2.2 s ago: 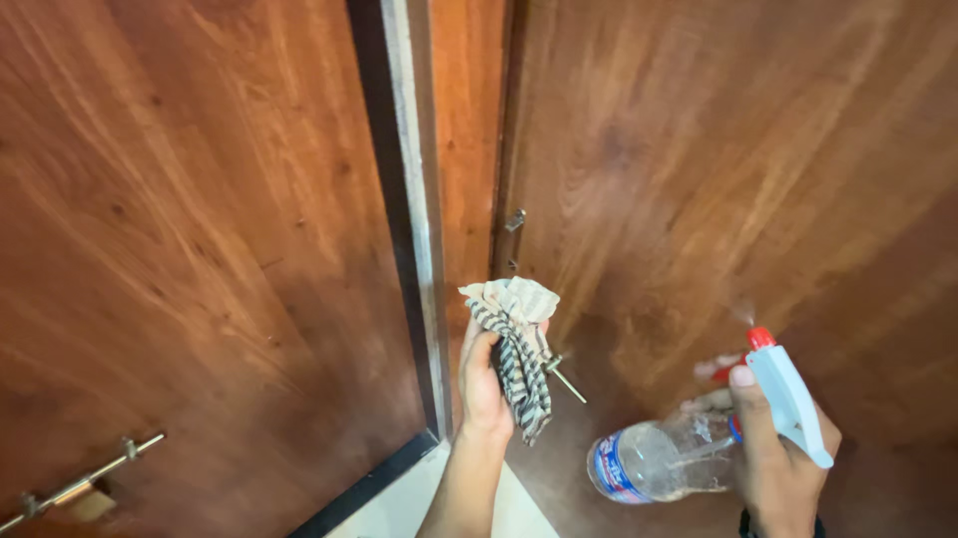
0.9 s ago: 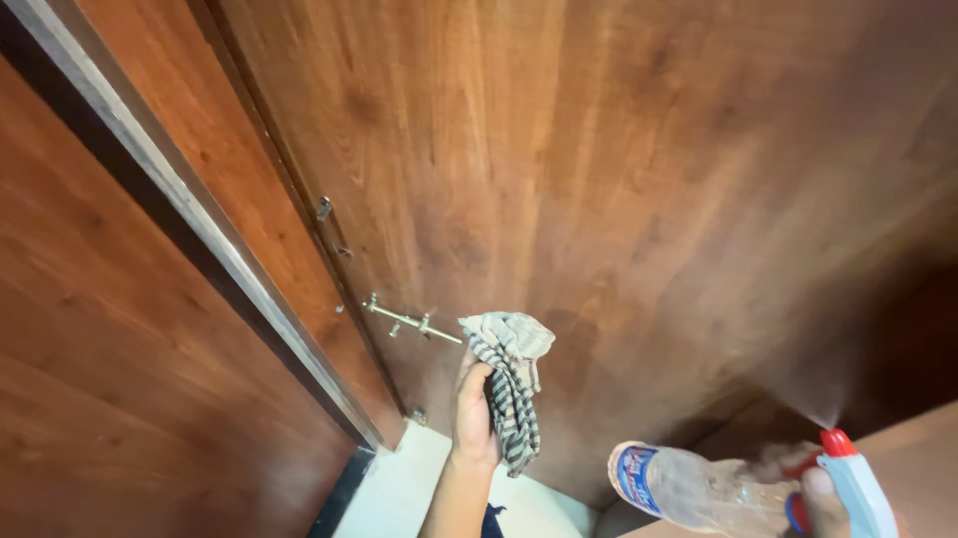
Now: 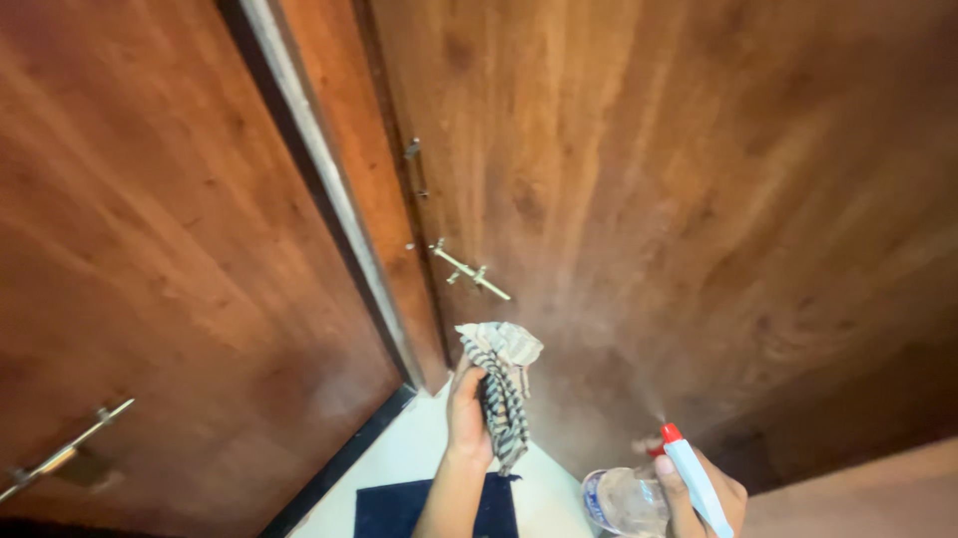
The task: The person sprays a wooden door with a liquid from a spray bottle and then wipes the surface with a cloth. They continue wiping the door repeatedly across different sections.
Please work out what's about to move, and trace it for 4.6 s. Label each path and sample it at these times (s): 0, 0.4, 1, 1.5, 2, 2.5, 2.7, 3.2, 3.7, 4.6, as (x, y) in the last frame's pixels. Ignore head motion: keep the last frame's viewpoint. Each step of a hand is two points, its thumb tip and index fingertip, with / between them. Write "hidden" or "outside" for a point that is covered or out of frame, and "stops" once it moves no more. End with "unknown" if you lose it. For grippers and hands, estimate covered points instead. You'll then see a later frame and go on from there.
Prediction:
clear spray bottle with red and white trigger: (647, 493) (690, 526) outside outside outside (567, 521) (569, 513) (558, 474) (558, 474) hidden
striped grey and white cloth: (503, 386) (537, 393) (602, 449) (589, 527) (543, 537) (526, 531) (521, 532) (517, 522) (469, 461) (347, 214)
left hand: (483, 372)/(486, 334) (524, 371)/(538, 345) (595, 425)/(617, 406) (573, 504)/(584, 482) (529, 523)/(536, 511) (518, 513)/(531, 501) (513, 518)/(528, 506) (506, 506)/(521, 494) (454, 448)/(468, 433) (335, 209)/(336, 176)
right hand: (665, 468)/(664, 453) (732, 520)/(722, 500) outside outside outside/(604, 523) (563, 522)/(571, 519) (567, 525)/(577, 521) (566, 500)/(572, 497) (516, 416)/(515, 413) (425, 206)/(431, 187)

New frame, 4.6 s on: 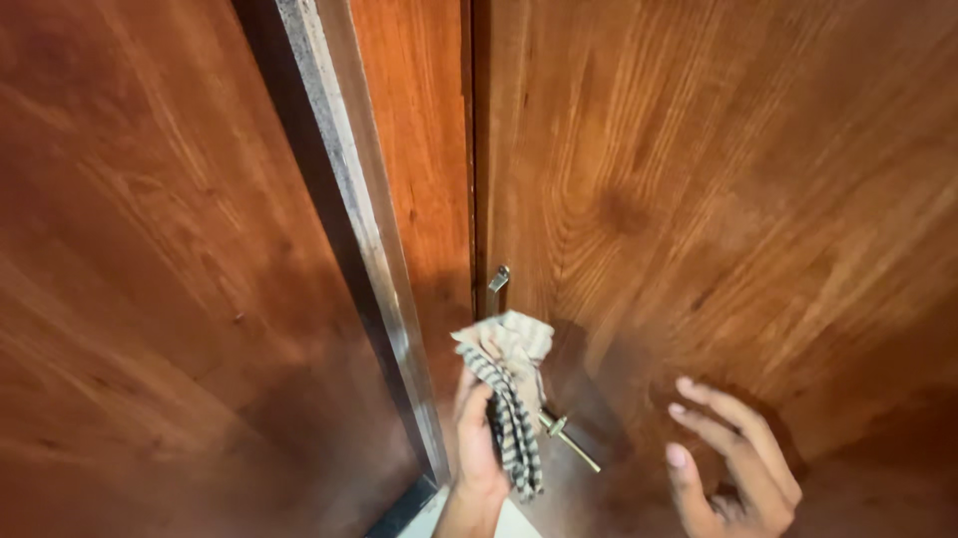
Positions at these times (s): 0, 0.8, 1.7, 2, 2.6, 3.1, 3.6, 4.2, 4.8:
striped grey and white cloth: (509, 389) (538, 208) (572, 181) (618, 128) (629, 129) (614, 69) (554, 53) (515, 44) (546, 56)
left hand: (490, 376)/(495, 327) (550, 218)/(535, 181) (583, 194)/(578, 156) (620, 164)/(613, 100) (630, 168)/(642, 115) (621, 105)/(620, 41) (570, 76)/(566, 53) (537, 70)/(530, 43) (563, 74)/(544, 12)
right hand: (670, 435)/(685, 406) (650, 274)/(669, 242) (664, 269)/(686, 244) (672, 274)/(699, 251) (669, 283)/(696, 260) (669, 281)/(697, 263) (666, 285)/(692, 271) (665, 283)/(689, 272) (661, 284)/(679, 271)

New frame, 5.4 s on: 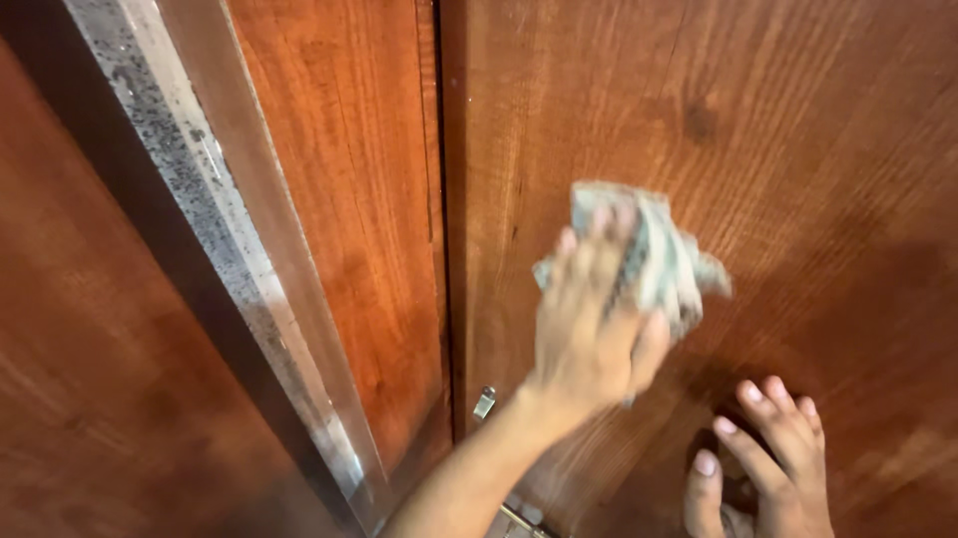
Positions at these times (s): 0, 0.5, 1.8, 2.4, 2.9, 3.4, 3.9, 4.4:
striped grey and white cloth: (641, 269) (624, 235) (491, 360) (491, 313) (499, 265) (488, 229) (487, 237) (634, 338)
left hand: (650, 308)/(633, 239) (649, 271)/(620, 199) (506, 361)/(477, 323) (516, 339)/(494, 299) (525, 281)/(503, 234) (508, 244)/(490, 199) (510, 247)/(475, 191) (651, 356)/(639, 291)
right hand: (707, 445)/(730, 425) (708, 443)/(731, 428) (649, 412)/(661, 391) (630, 405)/(642, 385) (638, 401)/(648, 385) (654, 408)/(665, 388) (675, 407)/(690, 395) (853, 481)/(904, 451)

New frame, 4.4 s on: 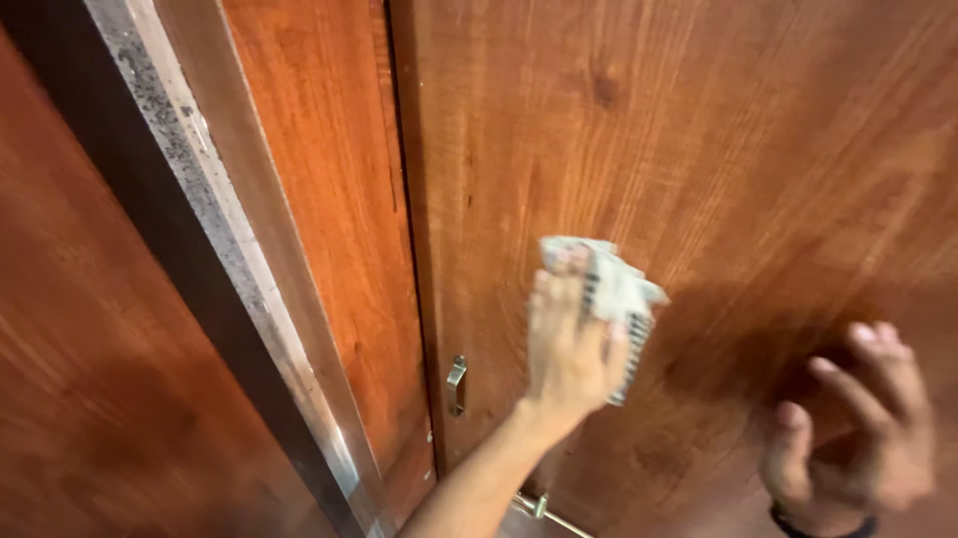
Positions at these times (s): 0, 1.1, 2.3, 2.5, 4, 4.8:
striped grey and white cloth: (606, 302) (702, 328) (596, 350) (630, 335) (710, 370) (836, 411)
left hand: (622, 316)/(605, 259) (721, 352)/(719, 292) (626, 361)/(609, 309) (654, 378)/(641, 328) (737, 419)/(724, 382) (863, 432)/(857, 378)
right hand: (797, 389)/(832, 359) (876, 441)/(914, 405) (858, 437)/(884, 401) (860, 441)/(887, 407) outside outside

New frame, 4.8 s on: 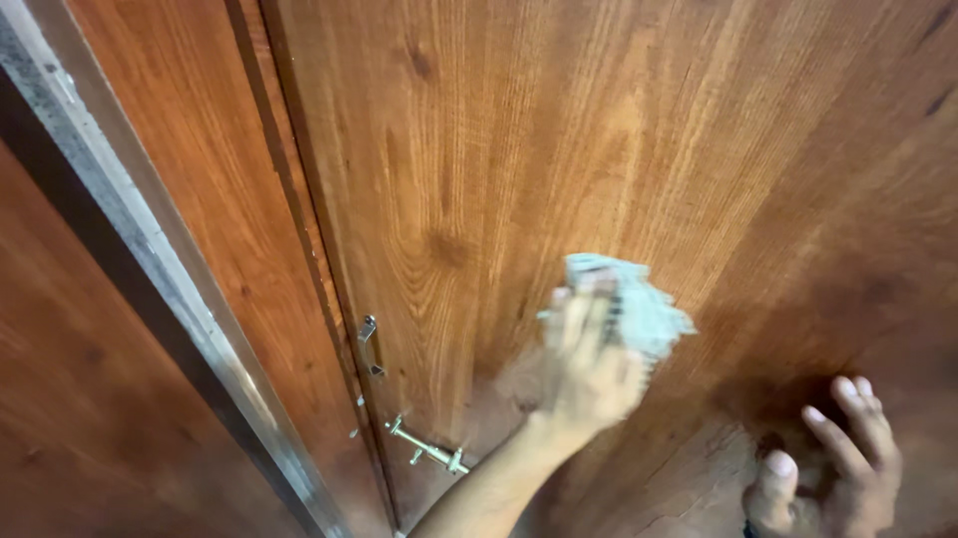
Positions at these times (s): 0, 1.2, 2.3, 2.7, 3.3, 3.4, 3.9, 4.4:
striped grey and white cloth: (621, 309) (676, 330) (602, 419) (659, 445) (634, 443) (630, 412) (692, 369) (787, 348)
left hand: (639, 324)/(635, 283) (699, 351)/(686, 298) (638, 437)/(626, 396) (670, 478)/(658, 433) (657, 477)/(648, 436) (659, 442)/(644, 399) (720, 406)/(701, 356) (817, 389)/(805, 328)
right hand: (783, 444)/(822, 411) (874, 523)/(951, 473) (858, 513)/(904, 454) (876, 520)/(914, 458) (881, 510)/(913, 456) (895, 509)/(923, 454) outside outside

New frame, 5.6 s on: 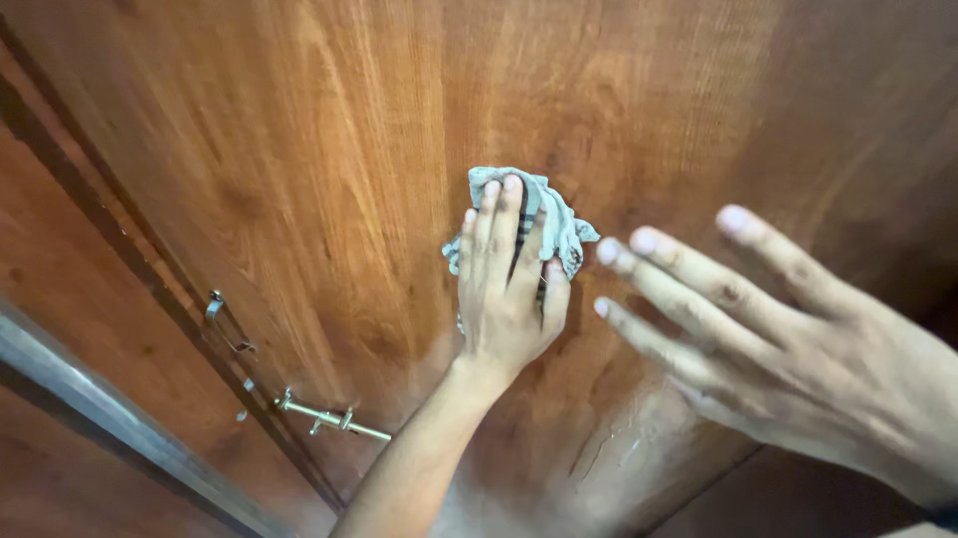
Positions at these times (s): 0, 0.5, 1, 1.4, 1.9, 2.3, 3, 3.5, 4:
striped grey and white cloth: (519, 236) (575, 204) (598, 190) (534, 170) (520, 207) (535, 252) (550, 170) (556, 181) (495, 257)
left hand: (551, 263)/(539, 207) (602, 244)/(600, 176) (625, 231)/(626, 167) (564, 198)/(546, 132) (557, 230)/(535, 168) (561, 268)/(540, 215) (583, 209)/(569, 142) (590, 213)/(576, 146) (528, 281)/(504, 233)
right hand: (692, 404)/(616, 317) (727, 379)/(693, 235) (719, 373)/(696, 251) (723, 334)/(759, 304) (730, 328)/(764, 300) (735, 334)/(780, 307) (740, 342)/(786, 307) (727, 334)/(769, 304) (720, 332)/(741, 292)

